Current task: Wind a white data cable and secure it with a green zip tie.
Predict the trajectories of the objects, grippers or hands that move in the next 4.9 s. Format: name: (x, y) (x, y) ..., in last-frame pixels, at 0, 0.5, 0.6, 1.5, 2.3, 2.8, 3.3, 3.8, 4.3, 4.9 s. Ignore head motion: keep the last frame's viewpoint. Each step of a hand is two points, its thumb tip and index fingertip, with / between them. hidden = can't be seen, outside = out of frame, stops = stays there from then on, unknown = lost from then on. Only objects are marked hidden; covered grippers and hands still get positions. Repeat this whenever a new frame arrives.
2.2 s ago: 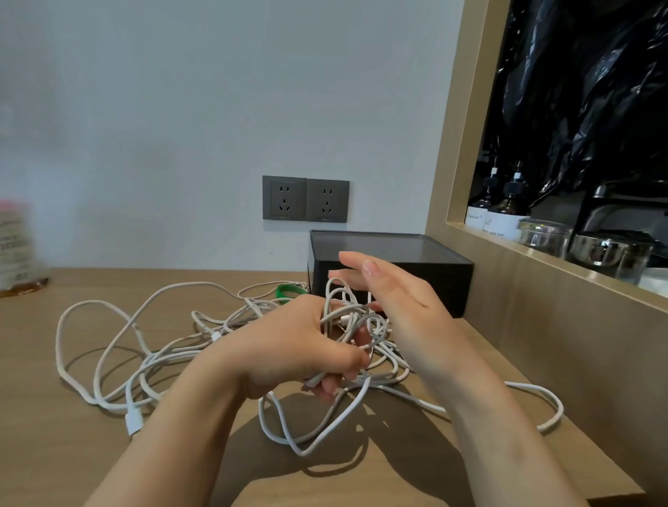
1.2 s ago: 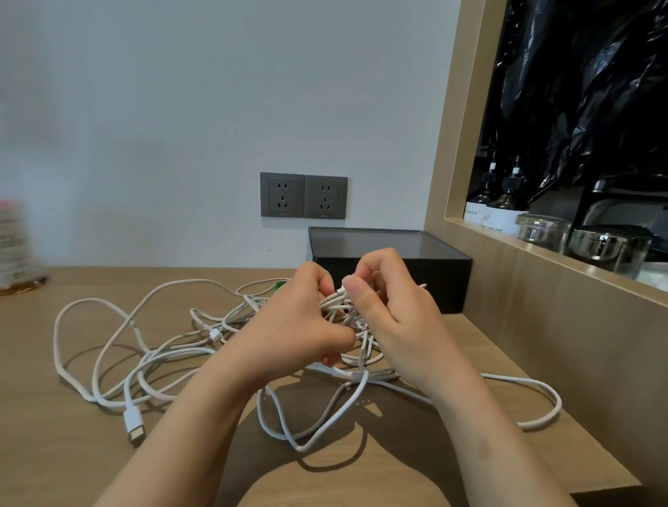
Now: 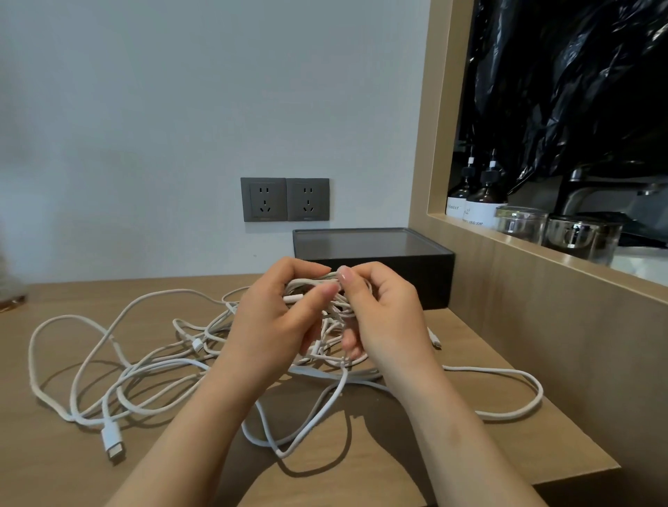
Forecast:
thin white data cable: (326, 293) (328, 308) (325, 309) (239, 279) (247, 291) (224, 283) (224, 284) (250, 292) (254, 297) (259, 304)
thin white twist tie: hidden hidden hidden hidden hidden (255, 282) (250, 280) (258, 291) (263, 287) (267, 276)
left hand: (337, 280)/(333, 276) (322, 302)/(322, 304) (318, 309)/(316, 308) (243, 278)/(234, 274) (247, 288)/(240, 285) (222, 280)/(216, 277) (224, 278)/(218, 275) (263, 294)/(262, 288) (259, 293)/(260, 290) (266, 300)/(270, 297)
right hand: (341, 265)/(331, 279) (330, 279)/(327, 290) (322, 284)/(321, 295) (244, 255)/(256, 276) (292, 311)/(284, 310) (263, 299)/(259, 298) (248, 277)/(245, 280) (259, 288)/(248, 287) (267, 280)/(258, 284) (262, 284)/(250, 263)

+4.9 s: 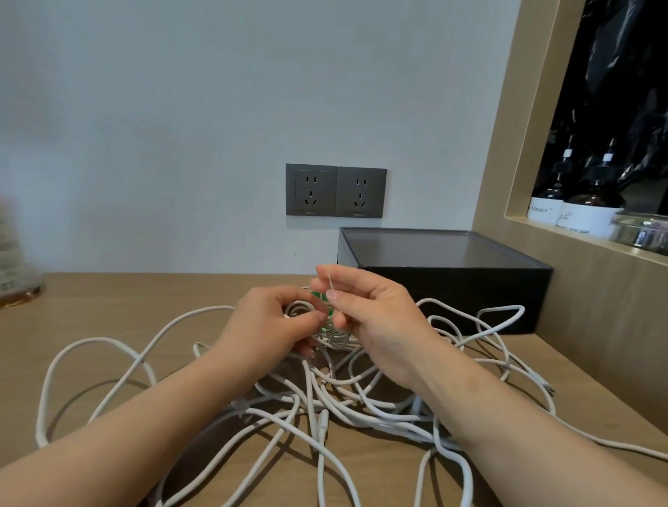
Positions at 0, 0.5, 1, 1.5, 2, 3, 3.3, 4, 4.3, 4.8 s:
thin white data cable: (316, 320) (308, 287) (319, 292) (319, 306) (325, 301) (328, 306) (327, 311) (325, 319) (322, 317) (323, 311)
thin white twist tie: (332, 287) (351, 290) (335, 297) (319, 304) (320, 299) (318, 302) (319, 307) (323, 308) stops
left hand: (324, 315)/(330, 312) (300, 283)/(303, 279) (310, 290)/(314, 285) (317, 296)/(316, 294) (315, 279)/(318, 285) (315, 292)/(305, 303) (314, 300)/(310, 309) (322, 304)/(318, 305) (321, 314)/(318, 304) (312, 319)/(316, 311)
right hand: (324, 296)/(312, 270) (338, 286)/(334, 265) (351, 268)/(333, 262) (310, 310)/(311, 284) (323, 299)/(313, 289) (311, 308)/(314, 287) (310, 318)/(316, 298) (320, 300)/(328, 300) (321, 299)/(325, 301) (324, 310)/(323, 294)

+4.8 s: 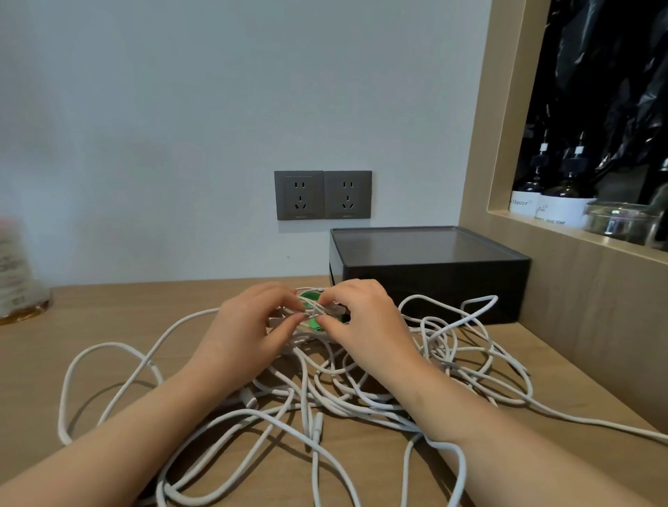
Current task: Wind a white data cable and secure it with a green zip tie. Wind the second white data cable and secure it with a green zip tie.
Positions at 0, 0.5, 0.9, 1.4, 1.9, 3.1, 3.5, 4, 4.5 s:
thin white data cable: (312, 310) (373, 273) (531, 310) (531, 348) (555, 355) stops
thick white data cable: (391, 420) (391, 420) (391, 420) (391, 420) (391, 420) (391, 420) (391, 420) (391, 420) (402, 454)
long white cable with slim plug: (146, 359) (146, 359) (146, 359) (146, 359) (146, 359) (229, 392) (228, 393) (201, 391) (223, 399)
thin white twist tie: (312, 310) (368, 273) (516, 311) hidden hidden hidden hidden hidden hidden
left hand: (301, 318)/(305, 311) (358, 297)/(365, 270) (518, 348)/(526, 321) (502, 364)/(499, 354) (418, 344)/(427, 329) (270, 388)/(292, 392) (238, 305)/(251, 292) (213, 331)/(232, 318) (239, 349)/(260, 333)
right hand: (312, 309)/(311, 295) (390, 266)/(384, 260) (516, 312)/(519, 279) (531, 335)/(521, 323) (454, 304)/(433, 298) (365, 381)/(358, 368) (359, 349)/(347, 347) (258, 456)/(162, 451) (399, 232)/(397, 223)

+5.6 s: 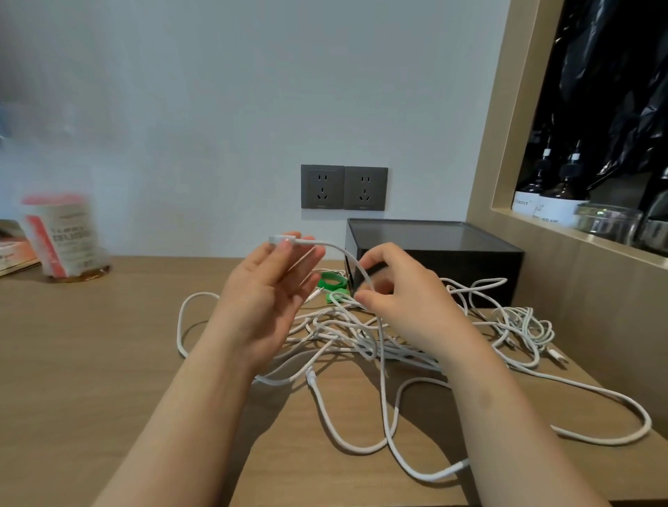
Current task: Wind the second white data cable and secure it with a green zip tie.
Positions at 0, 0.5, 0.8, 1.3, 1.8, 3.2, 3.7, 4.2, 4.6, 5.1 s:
thick white data cable: (386, 397) (429, 355) (457, 277) (452, 322) (461, 299) (439, 293) (444, 264) (408, 300) (433, 278) (385, 283)
left hand: (291, 240)/(301, 237) (297, 225)/(314, 227) (275, 201)/(298, 194) (359, 262)/(378, 262) (458, 344)/(408, 261) (333, 243)/(335, 275) (383, 276)/(382, 262) (366, 272)/(364, 252) (451, 297)/(418, 309) (327, 224)/(353, 237)
right hand: (348, 290)/(352, 272) (392, 265)/(399, 288) (431, 272)/(425, 289) (423, 313)/(427, 330) (442, 291)/(440, 299) (431, 284)/(431, 290) (441, 260)/(440, 260) (396, 298)/(402, 301) (412, 278)/(428, 271) (420, 307)/(419, 321)

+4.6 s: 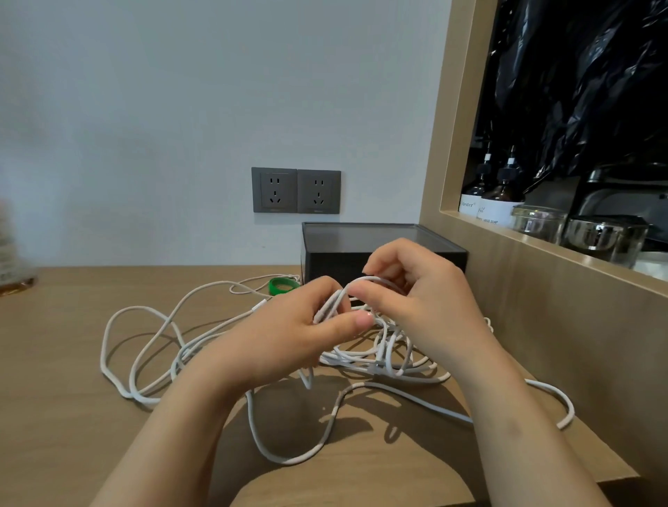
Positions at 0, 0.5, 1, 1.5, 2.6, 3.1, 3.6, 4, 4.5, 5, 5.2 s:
thick white data cable: (360, 280) (314, 288) (291, 271) (374, 340) (367, 245) (366, 239) (375, 177) (385, 319) (372, 300) (368, 304) (363, 289)
left hand: (379, 299)/(354, 313) (260, 227)/(289, 240) (218, 222)/(233, 234) (403, 352)/(387, 317) (311, 239)/(313, 251) (273, 232)/(278, 244) (280, 243)/(284, 262) (316, 256)/(323, 252) (311, 257)/(327, 251) (301, 262)/(311, 244) (306, 267)/(298, 249)
right hand: (344, 281)/(359, 274) (358, 310)/(359, 325) (373, 302)/(383, 292) (411, 303)/(401, 285) (466, 252)/(453, 287) (461, 239)/(466, 261) (481, 236)/(473, 273) (485, 190)/(446, 186) (372, 295)/(370, 277) (453, 271)/(440, 254) (492, 217)/(455, 194)

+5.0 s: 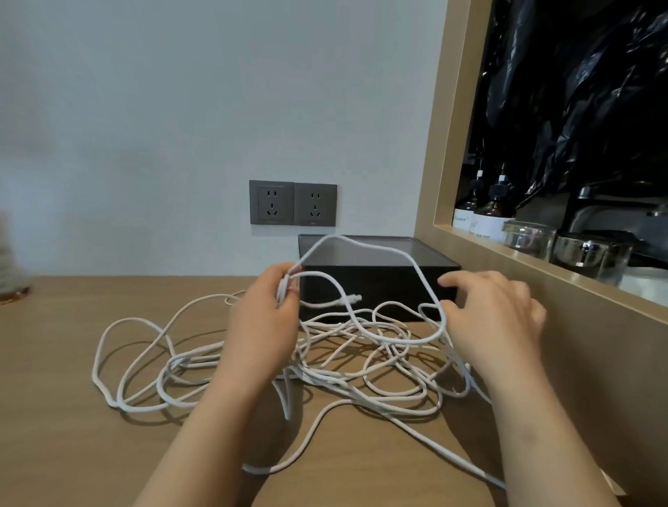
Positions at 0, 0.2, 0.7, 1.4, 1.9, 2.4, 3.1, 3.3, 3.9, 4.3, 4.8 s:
thick white data cable: (360, 319) (355, 304) (341, 318) (316, 326) (350, 311) (364, 300) (336, 274) (329, 281) (306, 286) (295, 283) (293, 285)
left hand: (294, 277)/(305, 259) (299, 281)/(291, 263) (310, 280)/(316, 272) (246, 250)/(256, 258) (232, 226)/(244, 234) (371, 329)/(365, 293) (331, 282)/(339, 301) (343, 300)/(328, 294) (255, 251)/(287, 268) (209, 254)/(244, 257) (193, 246)/(212, 256)
right hand: (443, 286)/(431, 269) (478, 236)/(442, 214) (390, 278)/(377, 281) (318, 328)/(330, 341) (367, 286)/(361, 295) (366, 278)/(365, 289) (390, 279)/(382, 274) (379, 289)/(371, 289) (349, 295)/(345, 307) (366, 269)/(353, 257) (354, 283)/(358, 290)

